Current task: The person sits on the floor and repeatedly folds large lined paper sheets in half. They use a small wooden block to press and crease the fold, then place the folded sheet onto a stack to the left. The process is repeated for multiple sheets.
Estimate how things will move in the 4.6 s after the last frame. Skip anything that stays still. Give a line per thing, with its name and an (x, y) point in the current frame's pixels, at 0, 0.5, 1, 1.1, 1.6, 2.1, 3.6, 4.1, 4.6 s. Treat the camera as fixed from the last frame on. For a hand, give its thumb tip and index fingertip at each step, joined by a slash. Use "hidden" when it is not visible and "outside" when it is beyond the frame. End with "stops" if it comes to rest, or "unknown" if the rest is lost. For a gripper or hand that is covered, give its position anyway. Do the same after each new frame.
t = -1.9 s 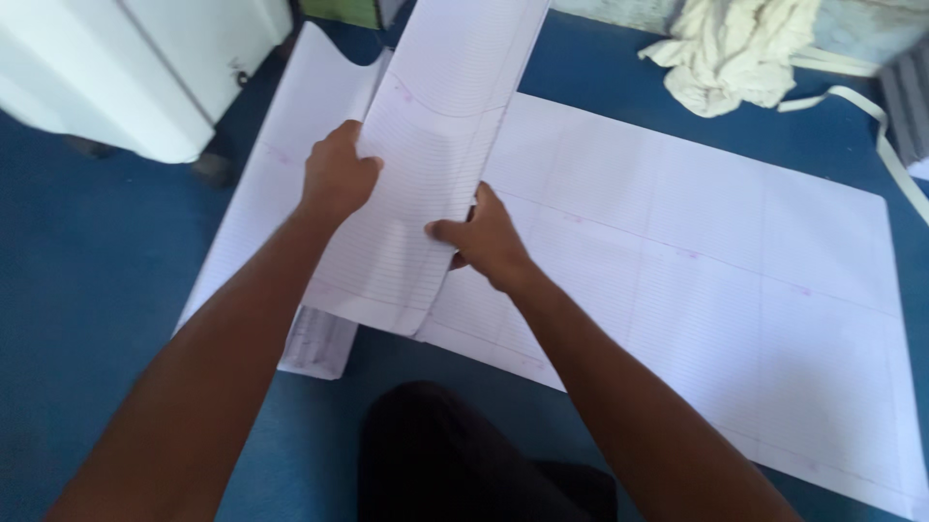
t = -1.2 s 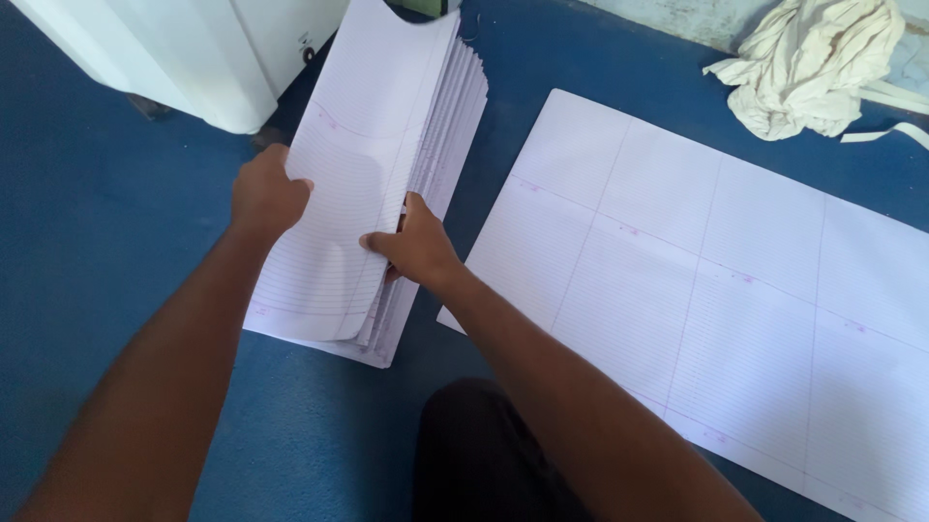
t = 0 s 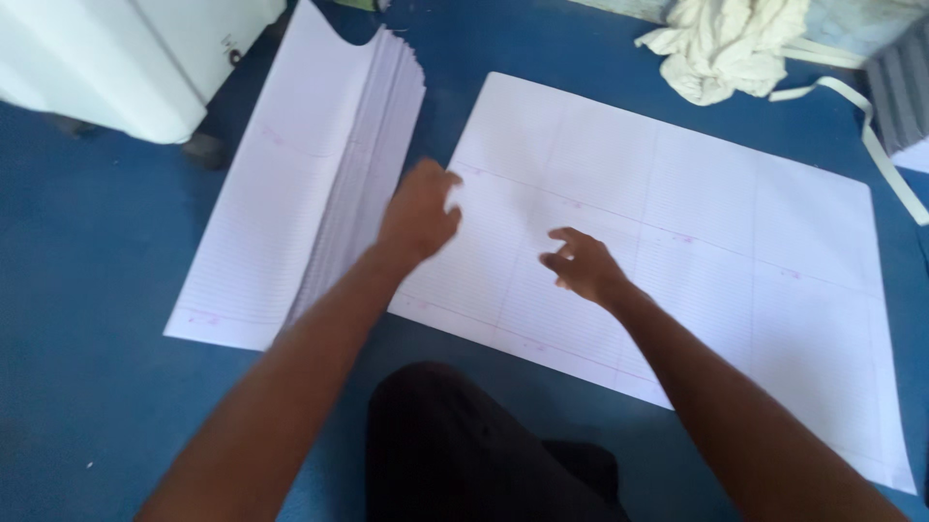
bunch of large lined paper sheets: (642, 232) (642, 232) (642, 232) (642, 232) (642, 232) (649, 244) (645, 249) (655, 252) (653, 253)
left hand: (456, 208)/(456, 182) (565, 302)/(565, 283) (651, 344)/(650, 328) (666, 351)/(665, 334) (712, 373)/(711, 357) (750, 393)/(748, 374) (863, 327)/(840, 334) outside/(859, 329) outside/(856, 330)
right hand: (541, 255)/(552, 235) (782, 341)/(797, 329) (881, 433)/(907, 452) (879, 434)/(900, 452) (896, 443)/(907, 452) (912, 443)/(911, 450) outside outside outside

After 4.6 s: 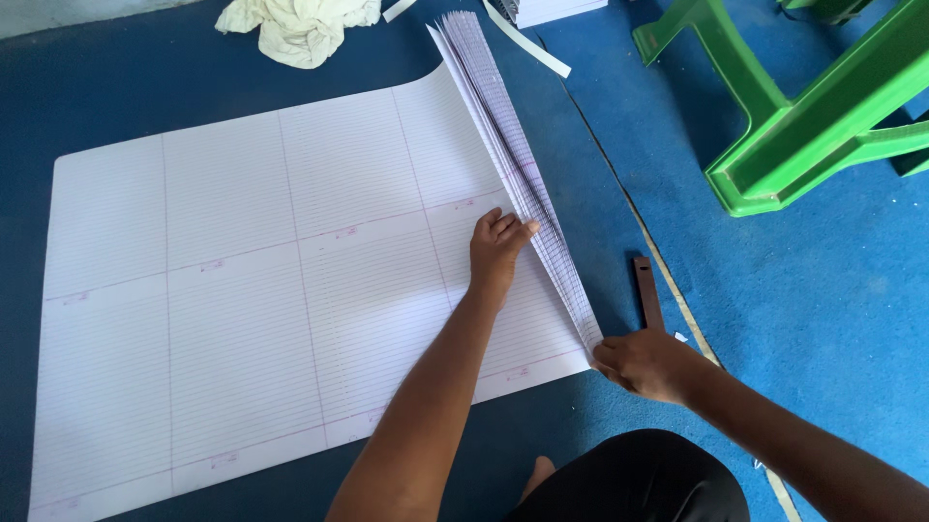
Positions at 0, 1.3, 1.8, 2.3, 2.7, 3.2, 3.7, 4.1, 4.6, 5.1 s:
left hand: (537, 225)/(499, 212) (545, 227)/(530, 209) (543, 228)/(531, 205) (538, 221)/(534, 214) (541, 226)/(537, 223) (524, 230)/(523, 241) (526, 218)/(495, 194) (524, 236)/(515, 217) (565, 381)/(577, 418) (298, 414)/(314, 402)
right hand: (596, 373)/(611, 368) (594, 372)/(611, 367) (594, 372)/(610, 366) (594, 373)/(609, 367) (595, 375)/(611, 368) (599, 376)/(638, 368) (537, 257)/(563, 236) (567, 251)/(581, 233) (581, 244)/(576, 227) (575, 247)/(577, 228)

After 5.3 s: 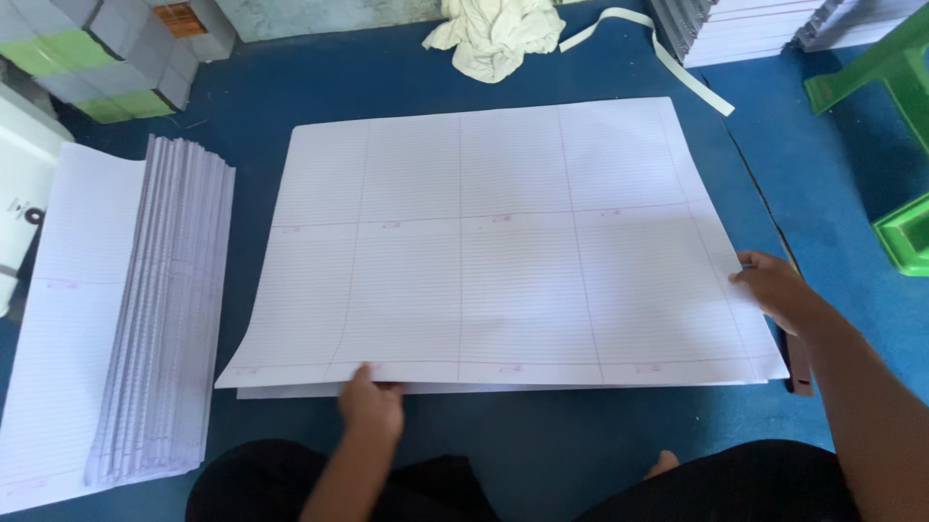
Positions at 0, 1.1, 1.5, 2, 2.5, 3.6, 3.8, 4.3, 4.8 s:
bunch of large lined paper sheets: (462, 220) (460, 215) (497, 207) (550, 193) (541, 202) (504, 202) (486, 206) (474, 209) (459, 212)
left hand: (363, 362)/(371, 357) (257, 306)/(260, 314) (295, 302)/(295, 306) (362, 284)/(367, 287) (372, 305)/(357, 307) (394, 270)/(385, 274) (411, 246)/(404, 275) (391, 255)/(381, 256) (371, 254)/(363, 260)
right hand: (729, 276)/(728, 265) (746, 262)/(752, 269) (811, 241)/(818, 259) (816, 165)/(818, 188) (629, 194)/(637, 205) (431, 266)/(446, 274) (408, 273)/(423, 280) (433, 254)/(445, 258) (545, 230)/(563, 203)

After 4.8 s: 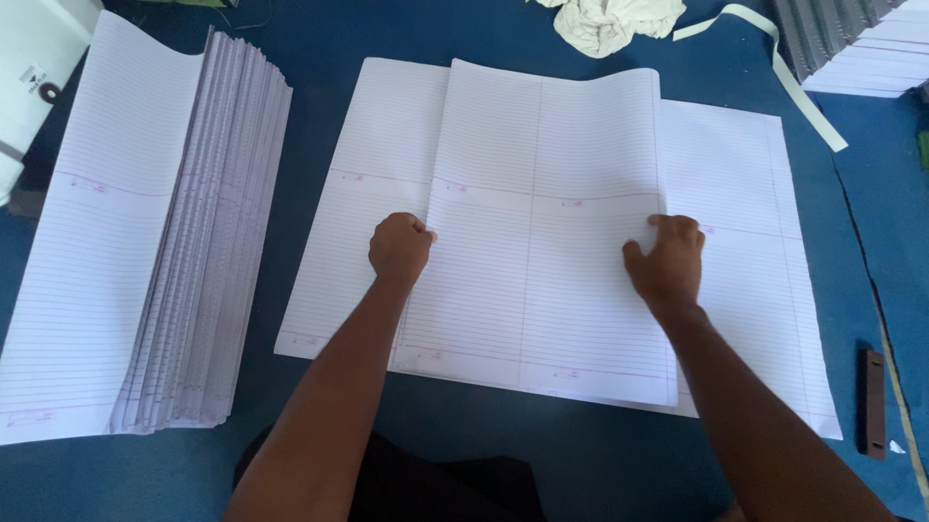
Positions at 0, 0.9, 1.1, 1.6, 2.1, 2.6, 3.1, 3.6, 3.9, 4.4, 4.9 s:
small dark wooden block: (872, 403) (872, 403) (872, 403) (872, 403) (873, 411) (874, 416) (852, 336) (682, 297) (675, 314) (689, 234) (681, 164)
left hand: (434, 236)/(423, 241) (419, 233)/(406, 218) (422, 233)/(420, 226) (419, 230)/(422, 215) (487, 272)/(452, 245) (471, 254)/(491, 221) (474, 251)/(490, 223) (476, 251)/(491, 223) (476, 253)/(489, 228) (476, 254)/(492, 228) (481, 247)/(495, 229)
right hand: (631, 248)/(655, 222) (655, 244)/(670, 221) (652, 246)/(669, 221) (633, 259)/(670, 223) (766, 303)/(783, 285) (849, 409)/(875, 406) (845, 344)/(869, 320) (680, 308)/(642, 283) (693, 347)/(641, 312) (686, 257)/(660, 230) (681, 191)/(661, 163)

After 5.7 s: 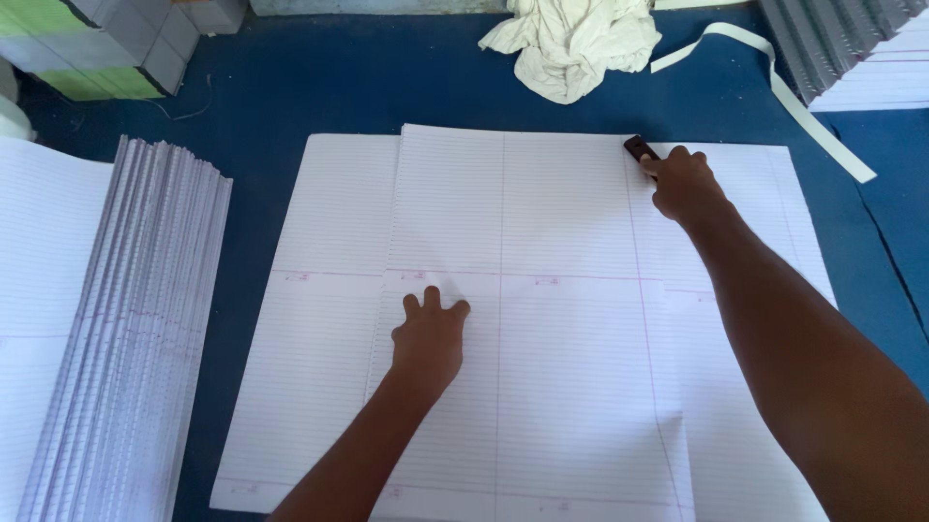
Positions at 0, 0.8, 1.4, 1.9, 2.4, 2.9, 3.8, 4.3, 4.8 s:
bunch of large lined paper sheets: (508, 290) (506, 283) (512, 280) (515, 282) (510, 282) (510, 281) (495, 294) (486, 294) (470, 295)
small dark wooden block: (655, 167) (664, 344) (707, 476) (727, 504) (804, 404) stops
left hand: (445, 341)/(459, 311) (447, 326)/(455, 294) (446, 329)/(448, 294) (458, 342)/(446, 298) (398, 323)/(375, 310) (388, 314)/(378, 308) (410, 315)/(395, 305) (434, 322)/(392, 308) (436, 342)/(388, 310)
right hand: (667, 194)/(642, 161) (685, 362)/(642, 342) (718, 509)/(666, 479) outside/(696, 494) (804, 428)/(816, 379) (671, 338)/(694, 326) (514, 312)/(554, 301) (540, 321)/(570, 280) (498, 325)/(530, 285)

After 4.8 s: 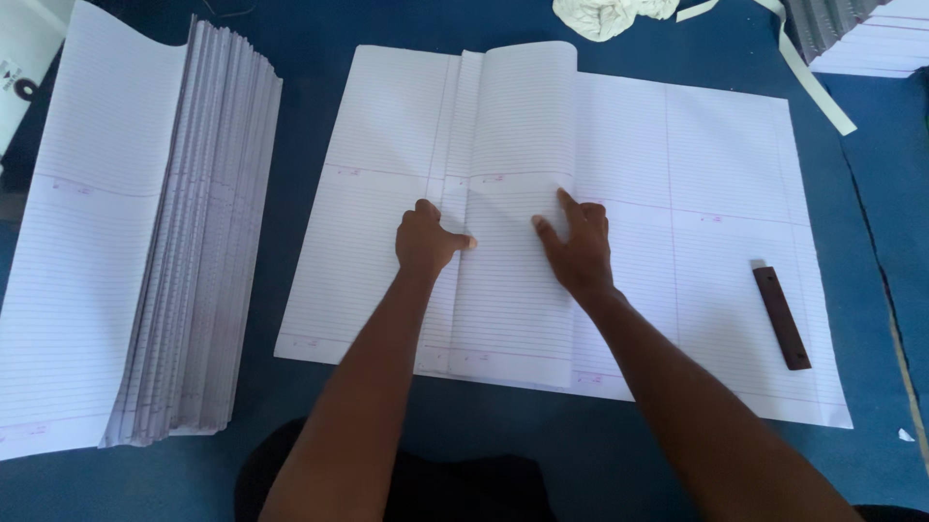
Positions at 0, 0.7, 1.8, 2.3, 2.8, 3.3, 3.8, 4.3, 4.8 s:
small dark wooden block: (781, 318) (781, 318) (781, 318) (781, 318) (781, 318) (779, 321) (652, 258) (552, 271) (555, 226)
left hand: (476, 246)/(434, 218) (460, 239)/(442, 226) (449, 238)/(440, 222) (444, 235)/(441, 216) (460, 233)/(460, 232) (477, 264)/(465, 228) (476, 265)/(480, 191) (477, 266)/(486, 191) (475, 240)/(496, 179)
right hand: (537, 225)/(564, 196) (542, 225)/(560, 191) (526, 232)/(546, 196) (520, 233)/(545, 195) (647, 258)/(657, 218) (763, 336)/(792, 322) (656, 281)/(659, 262) (577, 284)/(538, 274) (581, 248)/(544, 230)

